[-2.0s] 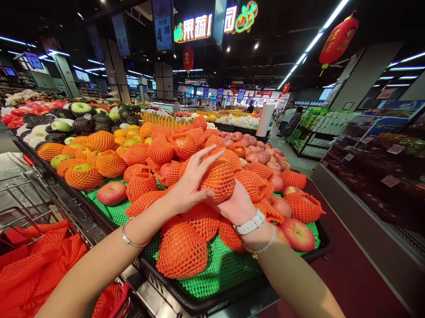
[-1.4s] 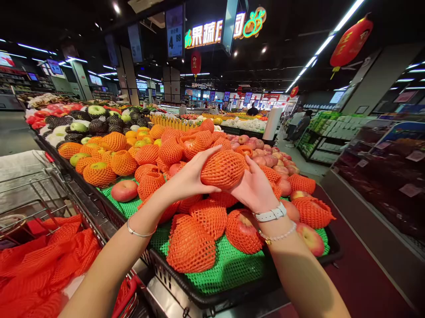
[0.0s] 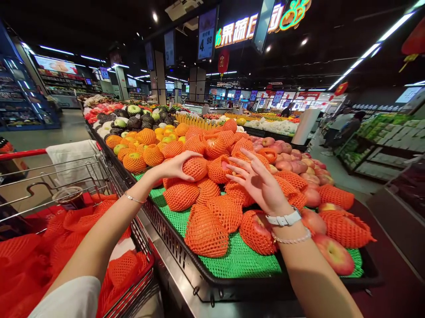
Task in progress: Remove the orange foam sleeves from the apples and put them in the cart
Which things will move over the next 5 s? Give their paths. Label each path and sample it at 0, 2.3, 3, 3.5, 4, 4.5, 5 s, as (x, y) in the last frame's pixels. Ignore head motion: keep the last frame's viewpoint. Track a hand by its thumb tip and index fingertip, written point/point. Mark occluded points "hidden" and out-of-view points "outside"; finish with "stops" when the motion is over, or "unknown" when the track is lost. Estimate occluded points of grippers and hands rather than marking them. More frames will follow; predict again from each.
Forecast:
orange foam net sleeve: hidden (244, 158) (236, 151) (232, 157) (237, 160) (243, 174) (242, 170)
red apple: (312, 222) (312, 222) (312, 222) (312, 218) (312, 215) (311, 213) (316, 146)
right hand: (251, 160)/(242, 150) (250, 164)/(252, 157) (250, 166)/(254, 146) (255, 170)/(261, 146) unknown

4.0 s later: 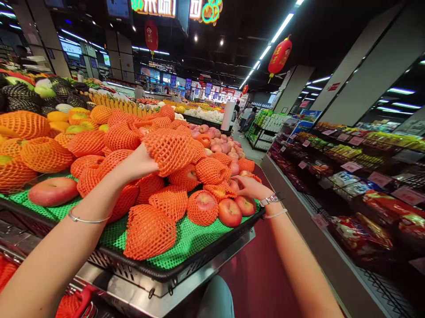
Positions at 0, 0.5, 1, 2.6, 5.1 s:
orange foam net sleeve: (173, 150) (181, 163) (180, 159) (172, 158) (161, 145)
red apple: (235, 184) (235, 182) (231, 131) (191, 148) (165, 144)
left hand: (179, 163)/(179, 149) (182, 174)/(191, 160) (181, 170)/(189, 153) (180, 169)/(181, 156) (164, 142)/(166, 142)

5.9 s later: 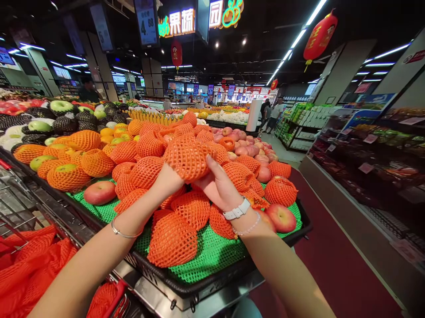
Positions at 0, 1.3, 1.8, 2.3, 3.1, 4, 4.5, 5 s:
orange foam net sleeve: (188, 158) (208, 161) (210, 167) (207, 161) (195, 179) (201, 181) (205, 183) (205, 182)
red apple: (188, 158) (208, 161) (210, 167) (207, 161) (195, 179) (201, 181) (205, 183) (205, 182)
right hand: (206, 154)/(197, 146) (230, 150)/(223, 141) (216, 152)/(213, 147) (226, 149)/(216, 144) (199, 168)/(188, 163) (198, 174)/(190, 162) (203, 170)/(198, 164) (203, 169)/(196, 161)

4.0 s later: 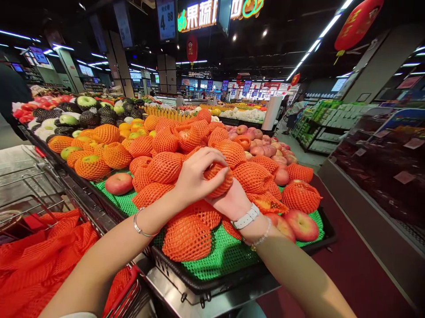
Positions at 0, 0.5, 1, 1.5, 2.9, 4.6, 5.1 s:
orange foam net sleeve: (218, 178) (223, 181) (223, 180) (227, 179) (194, 185) (185, 194) (185, 194)
red apple: (218, 178) (223, 181) (223, 180) (227, 179) (194, 185) (185, 194) (185, 194)
left hand: (228, 170)/(227, 169) (225, 176)/(234, 172) (223, 170)/(233, 167) (227, 168)/(239, 168) (179, 128)/(191, 138) unknown
right hand: (213, 172)/(206, 159) (219, 168)/(215, 161) (219, 167)/(213, 158) unknown

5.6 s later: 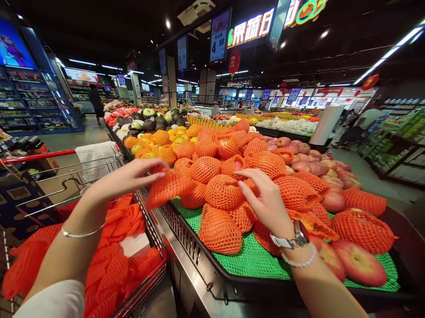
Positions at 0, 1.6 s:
orange foam net sleeve: (170, 186) (248, 170)
left hand: (163, 176)/(164, 175) (246, 170)/(253, 162)
right hand: (240, 183)/(234, 176) (274, 169)/(265, 161)

